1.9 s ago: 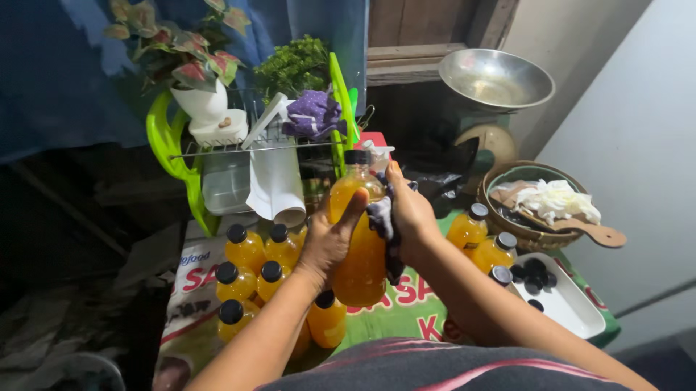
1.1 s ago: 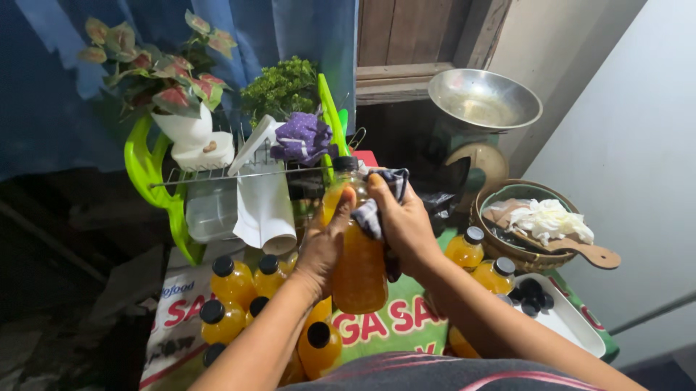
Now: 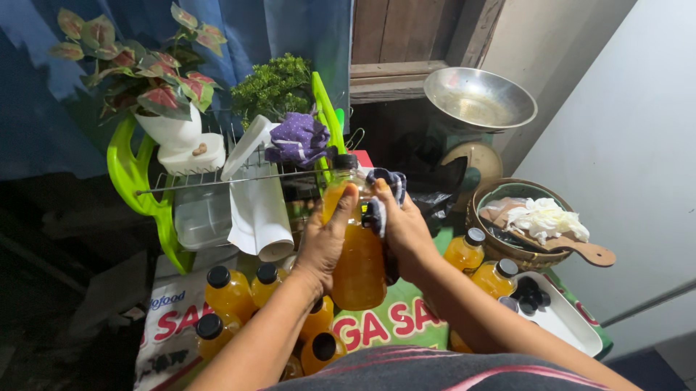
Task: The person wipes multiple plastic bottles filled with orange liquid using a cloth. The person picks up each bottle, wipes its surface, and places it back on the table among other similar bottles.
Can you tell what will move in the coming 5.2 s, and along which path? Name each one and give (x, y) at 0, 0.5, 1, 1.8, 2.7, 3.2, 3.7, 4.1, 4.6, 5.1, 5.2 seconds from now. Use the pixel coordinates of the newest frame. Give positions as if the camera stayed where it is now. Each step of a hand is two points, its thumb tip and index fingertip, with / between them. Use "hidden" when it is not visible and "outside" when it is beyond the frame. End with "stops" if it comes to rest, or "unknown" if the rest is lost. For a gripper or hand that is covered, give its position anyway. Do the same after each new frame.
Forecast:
orange juice bottle with black cap: (355, 237) (355, 241) (360, 233) (380, 204) (368, 231) (370, 234) (373, 234) (378, 211) (393, 200) (357, 200) (344, 202)
dark checkered cloth: (383, 201) (370, 203) (389, 273) (390, 277) (404, 201) (404, 245) (413, 217) (390, 294) (392, 288) (414, 242) (414, 235)
left hand: (350, 195)/(358, 188) (350, 204)/(358, 193) (368, 199)/(369, 187) (404, 224)/(359, 178) (389, 237)/(378, 203) (393, 244)/(381, 213) (396, 249)/(384, 209) (400, 228)/(382, 186) (404, 221)/(374, 161) (386, 189)/(360, 162) (361, 178)/(345, 158)
right hand: (380, 183)/(366, 188) (345, 216)/(373, 171) (382, 217)/(356, 236) (406, 222)/(374, 223) (409, 173)/(396, 163) (401, 196)/(378, 202) (408, 178)/(384, 185) (386, 229)/(360, 237) (412, 220)/(378, 221) (405, 210)/(383, 211) (392, 216)/(373, 220)

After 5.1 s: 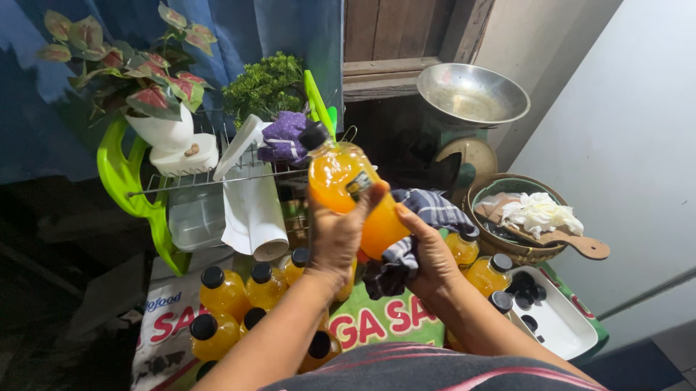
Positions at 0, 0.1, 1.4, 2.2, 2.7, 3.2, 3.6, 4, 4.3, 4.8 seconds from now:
orange juice bottle with black cap: (353, 198) (340, 200) (364, 232) (360, 214) (385, 238) (386, 289) (370, 298) (350, 303) (345, 309) (350, 311)
dark checkered cloth: (411, 239) (410, 232) (409, 197) (408, 251) (421, 202) (403, 248) (383, 263) (354, 273) (347, 283) (361, 286)
left hand: (382, 186)/(356, 160) (356, 176)/(340, 156) (388, 228)/(364, 192) (395, 211)/(364, 181) (415, 259)/(381, 212) (342, 265)/(340, 236) (316, 289)/(320, 260) stops
right hand: (402, 208)/(380, 209) (388, 213)/(369, 218) (402, 167)/(382, 175) (403, 211)/(392, 222) (382, 213)/(399, 209) (378, 266)/(401, 234) (362, 284)/(378, 255) (343, 290)/(352, 259) (343, 297)/(344, 260) (357, 299)/(364, 273)

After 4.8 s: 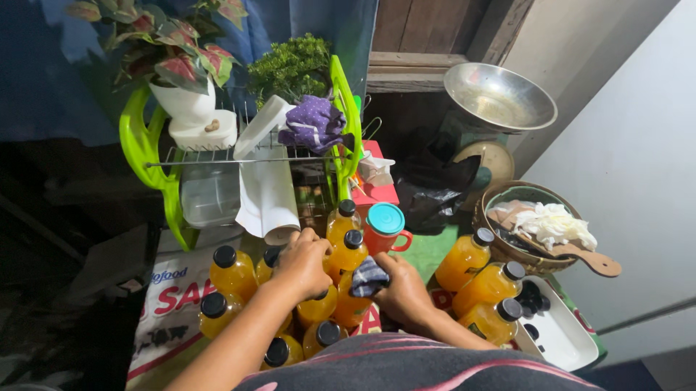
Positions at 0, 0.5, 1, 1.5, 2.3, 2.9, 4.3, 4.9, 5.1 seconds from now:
dark checkered cloth: (369, 278) (454, 261) (467, 309) (480, 314) (482, 320) (514, 213) (461, 195) (464, 173) (460, 180)
orange juice bottle with black cap: (488, 325) (488, 325) (528, 331) (567, 347) (544, 324) outside (605, 231) (586, 179) (560, 179)
left hand: (323, 278)/(329, 252) (362, 276)/(357, 245) (470, 316)/(460, 289) (488, 339)/(477, 304) (445, 334)/(435, 287) (502, 275)/(479, 209) (448, 185)/(436, 171) (449, 167)/(427, 163) (439, 164)/(423, 162)
right hand: (363, 290)/(373, 265) (448, 273)/(456, 238) (486, 309)/(477, 279) (485, 320)/(472, 284) (496, 315)/(483, 284) (491, 197)/(490, 171) (475, 177)/(456, 166) (462, 196)/(450, 180) (463, 193)/(463, 140)

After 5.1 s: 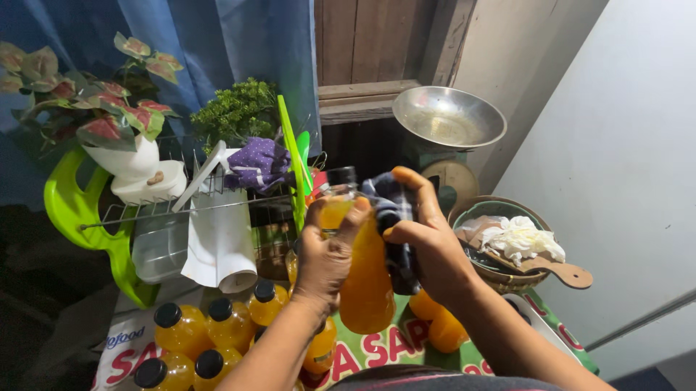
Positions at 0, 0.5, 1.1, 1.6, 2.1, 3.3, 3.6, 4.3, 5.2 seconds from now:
dark checkered cloth: (394, 217) (397, 216) (408, 231) (408, 263) (397, 235) (407, 226) (403, 291) (404, 305) (410, 265)
left hand: (363, 206)/(355, 203) (357, 204)/(355, 198) (366, 213)/(359, 207) (368, 212)/(357, 204) (361, 208)/(353, 205) (388, 229)/(368, 212) (386, 227)/(364, 209) (392, 234)/(365, 212) (395, 236)/(367, 211)
right hand: (394, 231)/(393, 175) (370, 220)/(393, 187) (394, 202)/(400, 196) (403, 210)/(396, 222) (405, 189)/(401, 191) (405, 193)/(402, 195) (387, 242)/(378, 245) (378, 245)/(367, 242) (401, 214)/(393, 213)

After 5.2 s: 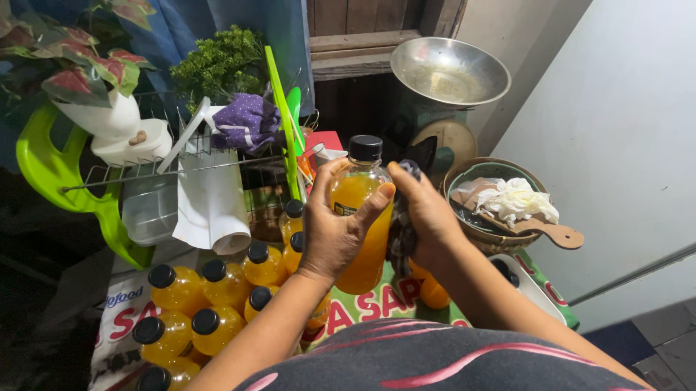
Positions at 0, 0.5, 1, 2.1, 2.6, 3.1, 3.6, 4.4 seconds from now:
dark checkered cloth: (402, 223) (381, 293) (387, 265) (395, 261) (392, 270) (396, 260) (376, 278) (398, 239)
orange juice bottle with black cap: (360, 219) (366, 203) (356, 189) (356, 204) (356, 202) (355, 201) (361, 192) (351, 201)
left hand: (388, 192)/(359, 165) (387, 176)/(367, 139) (402, 204)/(355, 165) (390, 226)/(356, 180) (389, 226)/(360, 178) (390, 225)/(368, 180) (391, 223)/(367, 170) (381, 224)/(363, 178)
right hand: (396, 169)/(387, 169) (370, 223)/(342, 241) (397, 197)/(368, 202) (383, 191)/(375, 191) (379, 200)/(362, 205) (380, 180)/(365, 186) (374, 213)/(345, 228) (387, 194)/(383, 186)

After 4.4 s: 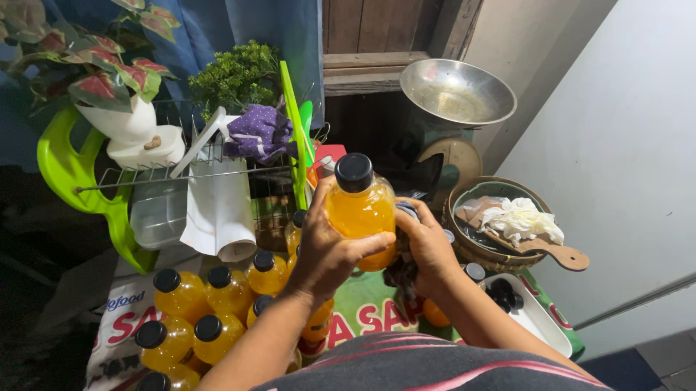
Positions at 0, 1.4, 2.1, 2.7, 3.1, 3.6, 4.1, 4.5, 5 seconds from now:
dark checkered cloth: (403, 255) (387, 296) (391, 282) (398, 218) (398, 256) (399, 284) (392, 299) (401, 260) (377, 214)
orange juice bottle with black cap: (361, 215) (361, 218) (355, 214) (360, 232) (362, 233) (363, 225) (370, 217) (354, 243) (357, 268)
left hand: (390, 239)/(374, 193) (380, 252)/(380, 215) (383, 232)/(351, 182) (384, 257)/(361, 202) (386, 261)/(362, 204) (390, 254)/(370, 196) (399, 249)/(396, 221) (387, 252)/(356, 212) (392, 283)/(364, 235)
right hand: (394, 210)/(390, 202) (388, 219)/(352, 235) (404, 217)/(376, 226) (427, 177)/(389, 179) (403, 194)/(385, 198) (394, 214)/(378, 218) (386, 232)/(359, 251) (385, 225)/(379, 231) (358, 221)/(366, 193)

